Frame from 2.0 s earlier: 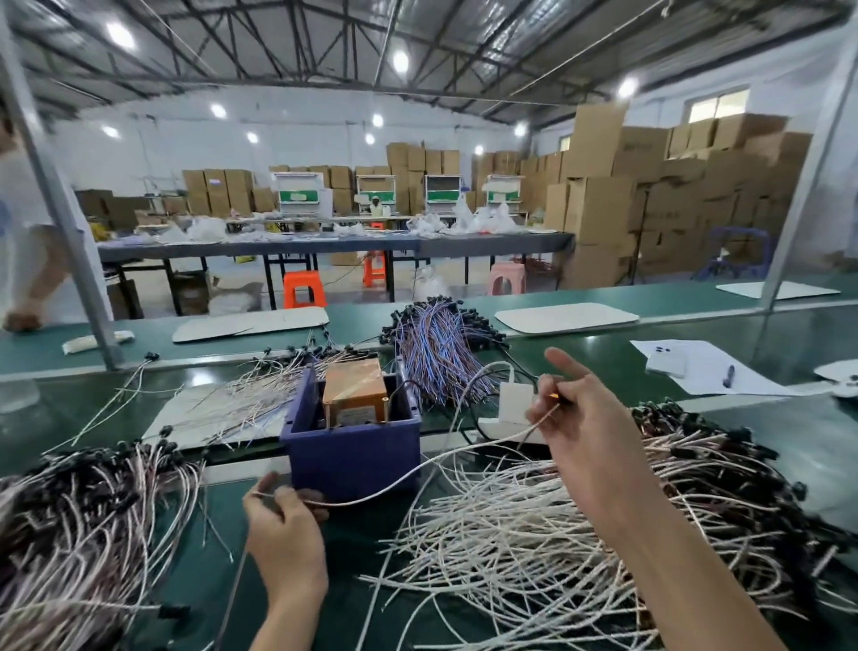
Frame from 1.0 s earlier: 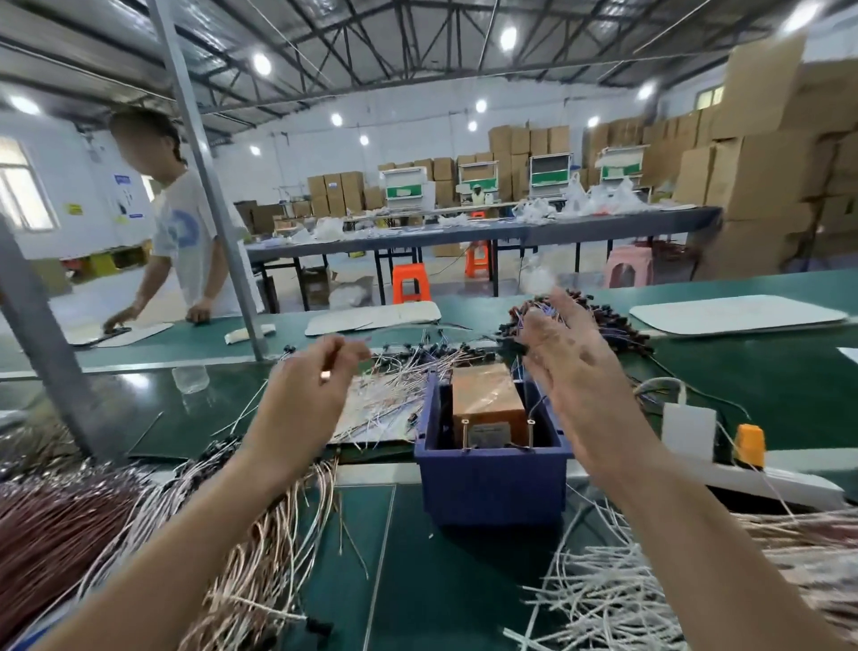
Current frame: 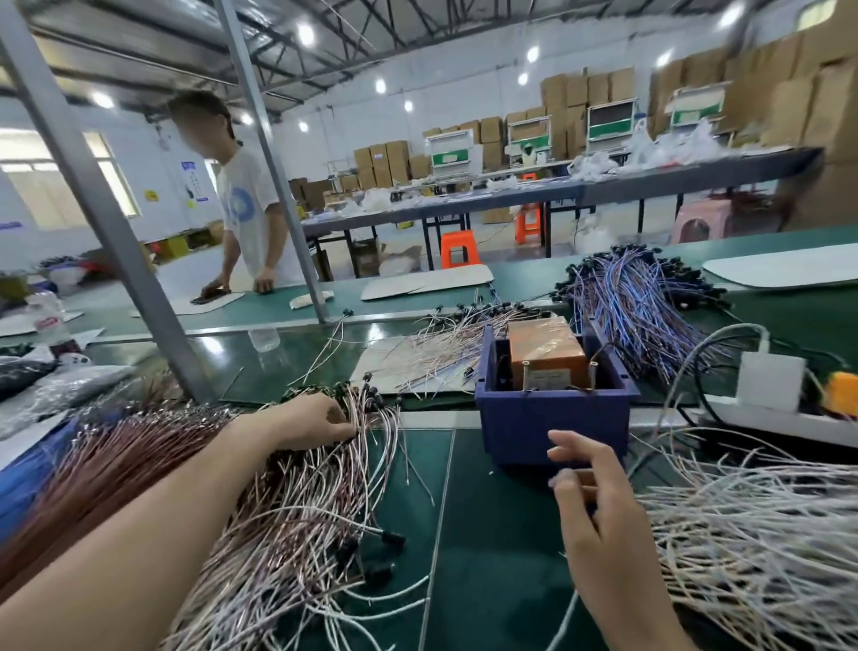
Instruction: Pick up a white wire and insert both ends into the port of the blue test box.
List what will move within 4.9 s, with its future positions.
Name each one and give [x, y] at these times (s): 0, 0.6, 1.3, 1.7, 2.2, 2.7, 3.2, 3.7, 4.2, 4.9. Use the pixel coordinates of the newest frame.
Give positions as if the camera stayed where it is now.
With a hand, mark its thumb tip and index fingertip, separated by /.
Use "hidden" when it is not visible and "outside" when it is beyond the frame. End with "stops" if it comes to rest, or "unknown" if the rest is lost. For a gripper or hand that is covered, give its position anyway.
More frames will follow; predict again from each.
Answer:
white and brown wire with black indicator lamp: hidden [601, 405] [565, 488] [558, 427] [566, 467] [569, 482] [563, 475] [562, 477] [562, 478] [617, 480]
left hand: [357, 427]/[341, 430] [590, 416]/[611, 388] [549, 428]/[570, 421] [480, 399]/[495, 411] [459, 400]/[487, 430] [483, 437]/[499, 489] [480, 441]/[491, 486] [486, 446]/[491, 485] [490, 449]/[495, 489] [461, 440]/[481, 472]
right hand: [557, 472]/[542, 436] [643, 352]/[582, 342] [574, 428]/[544, 416] [572, 452]/[546, 442] [606, 450]/[570, 440] [623, 435]/[615, 428] [608, 424]/[598, 425] [605, 424]/[595, 426] [601, 424]/[590, 428] [811, 359]/[752, 354]

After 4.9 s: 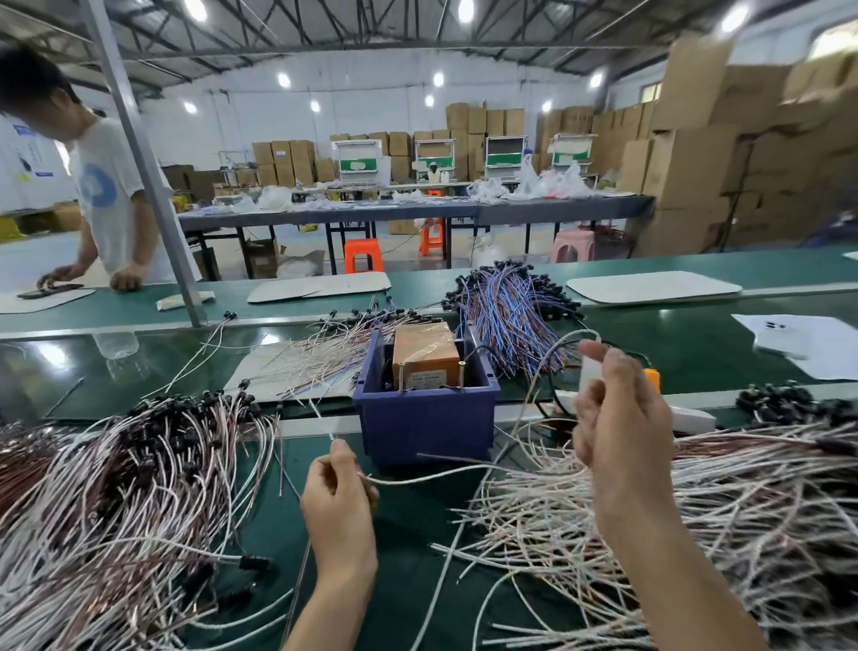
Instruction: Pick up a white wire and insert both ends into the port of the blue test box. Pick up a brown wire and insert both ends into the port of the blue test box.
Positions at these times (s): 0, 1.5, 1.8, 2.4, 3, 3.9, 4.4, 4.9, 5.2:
white and brown wire with black indicator lamp: hidden hidden hidden [401, 430] [412, 501] [424, 435] [451, 456] [447, 442] [439, 441]
left hand: [337, 440]/[357, 472] [205, 463]/[188, 450] [226, 461]/[205, 465] [399, 438]/[395, 442] [394, 458]/[397, 449] [346, 389]/[366, 402] [371, 441]/[395, 479] [377, 447]/[405, 488] [381, 446]/[406, 492]
right hand: [615, 352]/[576, 348] [384, 514]/[373, 493] [384, 513]/[372, 496] [424, 396]/[401, 384] [400, 436]/[383, 426] [465, 445]/[443, 442] [494, 448]/[475, 443] [486, 418]/[467, 433] [477, 418]/[458, 431]

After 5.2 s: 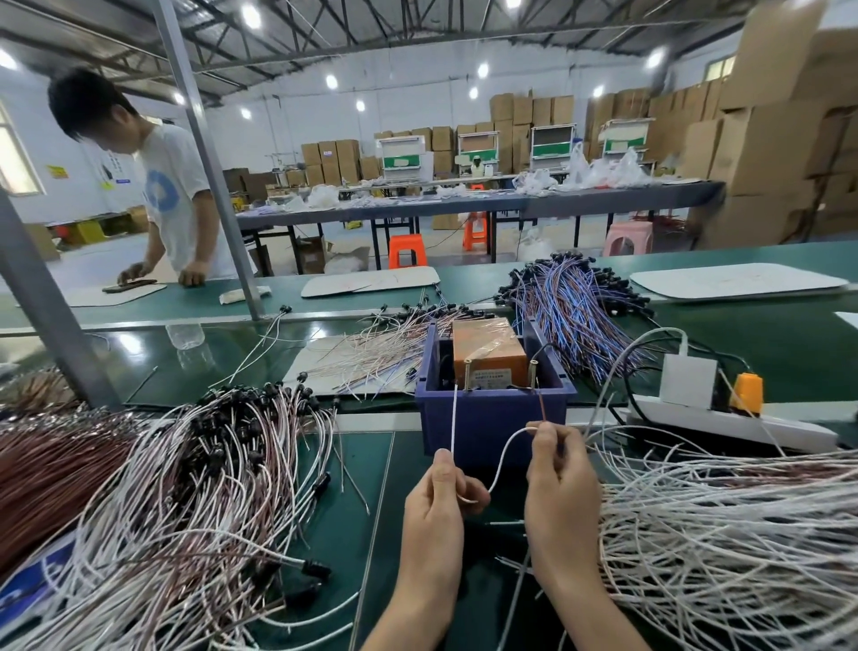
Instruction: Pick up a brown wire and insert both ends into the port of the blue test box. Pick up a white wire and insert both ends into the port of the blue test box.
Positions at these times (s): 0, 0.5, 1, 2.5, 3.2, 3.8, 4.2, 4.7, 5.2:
white and brown wire with black indicator lamp: hidden hidden hidden hidden hidden [543, 514] [455, 526] [467, 439] [465, 442]
left hand: [442, 449]/[470, 500] [452, 452]/[484, 510] [402, 449]/[439, 482] [428, 454]/[450, 452] [296, 490]/[286, 501] [528, 525]/[521, 505] [438, 479]/[435, 468] [382, 398]/[407, 414] [350, 378]/[373, 414]
right hand: [548, 424]/[526, 436] [535, 424]/[513, 432] [551, 423]/[529, 417] [477, 505]/[470, 476] [482, 501]/[466, 477] [568, 433]/[556, 466] [491, 459]/[464, 444] [484, 466]/[454, 459] [518, 454]/[484, 455]

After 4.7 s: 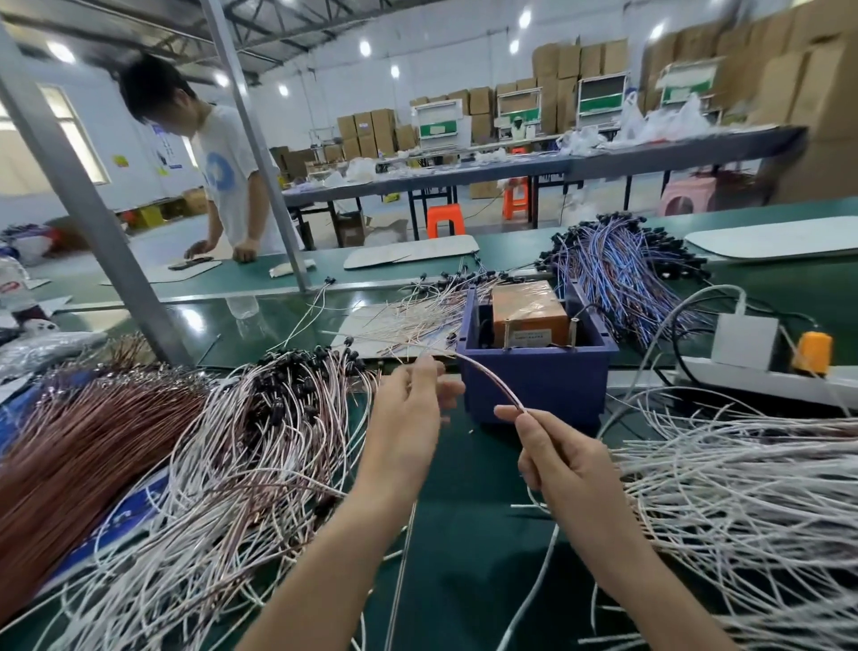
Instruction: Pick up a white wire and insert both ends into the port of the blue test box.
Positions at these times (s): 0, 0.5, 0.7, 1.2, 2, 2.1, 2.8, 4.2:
white and brown wire with black indicator lamp: [507, 391] [505, 394] [527, 407] [552, 419] [551, 426] [551, 427] [551, 424] [573, 423]
left hand: [425, 353]/[449, 368] [395, 335]/[417, 366] [445, 373]/[462, 420] [476, 402]/[494, 435] [481, 403]/[497, 435] [481, 403]/[497, 435] [482, 402]/[498, 434] [435, 409]/[464, 426]
right hand: [524, 416]/[494, 409] [558, 405]/[524, 407] [575, 397]/[547, 402] [598, 399]/[567, 406] [604, 394]/[568, 406] [603, 394]/[567, 406] [603, 392]/[566, 404] [707, 373]/[689, 357]

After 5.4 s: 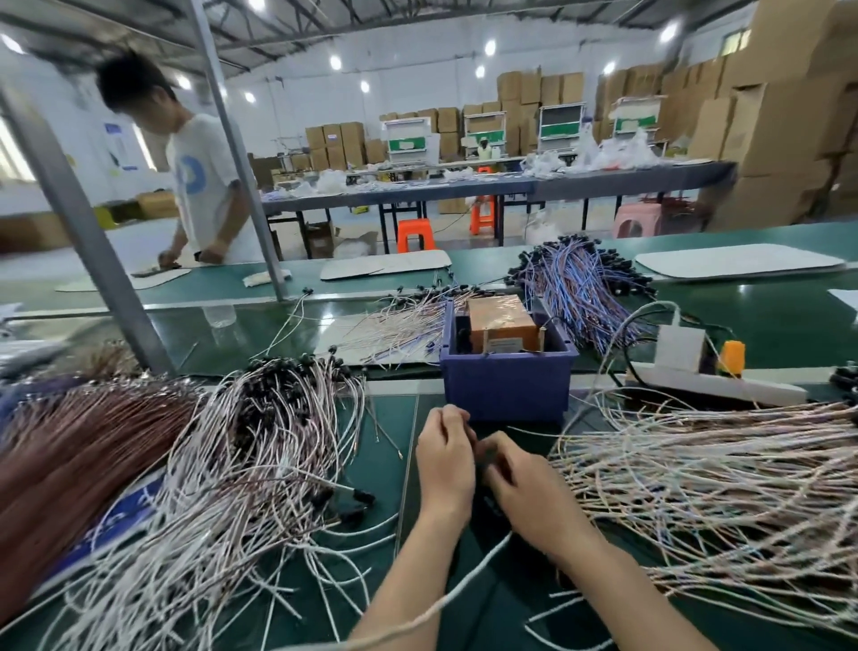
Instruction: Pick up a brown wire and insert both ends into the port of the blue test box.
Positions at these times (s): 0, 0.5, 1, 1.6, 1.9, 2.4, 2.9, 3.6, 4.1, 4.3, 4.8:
white and brown wire with black indicator lamp: hidden hidden [346, 362] [495, 466] [491, 399] [482, 398] [511, 445] [517, 456] [521, 458] [522, 459] [505, 438]
left hand: [449, 409]/[471, 422] [370, 373]/[359, 388] [357, 378]/[353, 391] [483, 438]/[481, 441] [479, 383]/[466, 347] [403, 412]/[420, 417] [433, 382]/[444, 382] [453, 404]/[462, 409] [463, 409]/[471, 415] [462, 409]/[470, 413] [409, 402]/[420, 413]
right hand: [484, 469]/[472, 460] [498, 449]/[483, 443] [519, 416]/[503, 397] [517, 423]/[497, 399] [521, 415]/[491, 407] [522, 412]/[498, 417] [555, 404]/[534, 403] [552, 393]/[546, 381] [551, 394]/[544, 385] [552, 395]/[545, 386] [565, 395]/[551, 378]

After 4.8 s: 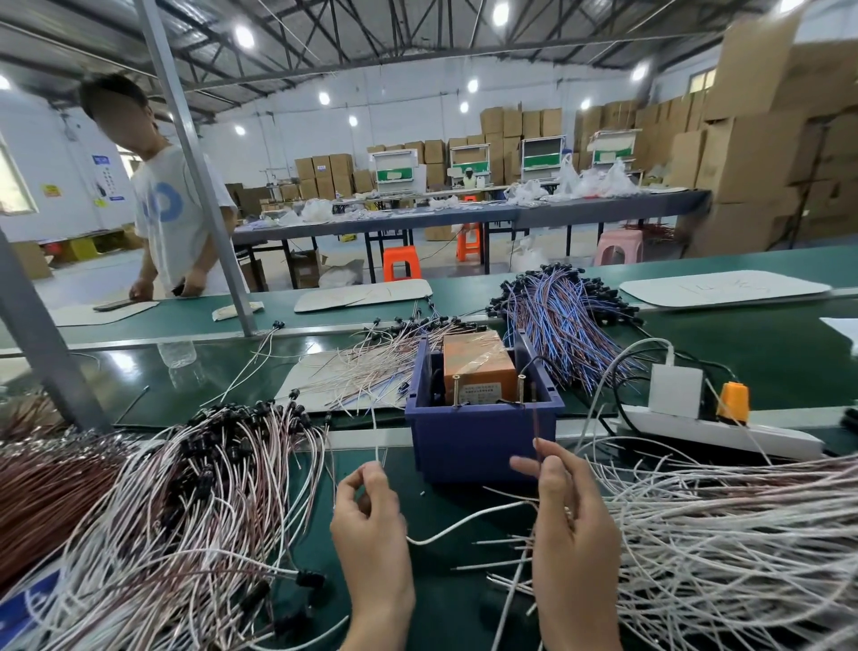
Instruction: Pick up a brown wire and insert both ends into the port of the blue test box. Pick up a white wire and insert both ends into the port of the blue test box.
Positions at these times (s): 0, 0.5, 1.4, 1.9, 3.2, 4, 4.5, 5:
white and brown wire with black indicator lamp: [483, 513] [556, 484] hidden hidden hidden hidden hidden hidden
white and brown wire with black indicator lamp: hidden hidden hidden hidden [435, 401] [465, 532] [494, 466] [467, 445]
left hand: [372, 464]/[385, 476] [382, 462]/[373, 452] [393, 465]/[403, 454] [310, 445]/[300, 462] [402, 407]/[413, 414] [446, 486]/[449, 487] [490, 457]/[487, 442] [415, 429]/[445, 426]
right hand: [553, 463]/[535, 440] [721, 412]/[699, 395] [494, 474]/[473, 463] [498, 503]/[474, 499] [507, 476]/[484, 468] [537, 457]/[508, 445] [513, 467]/[484, 484] [520, 467]/[488, 463]

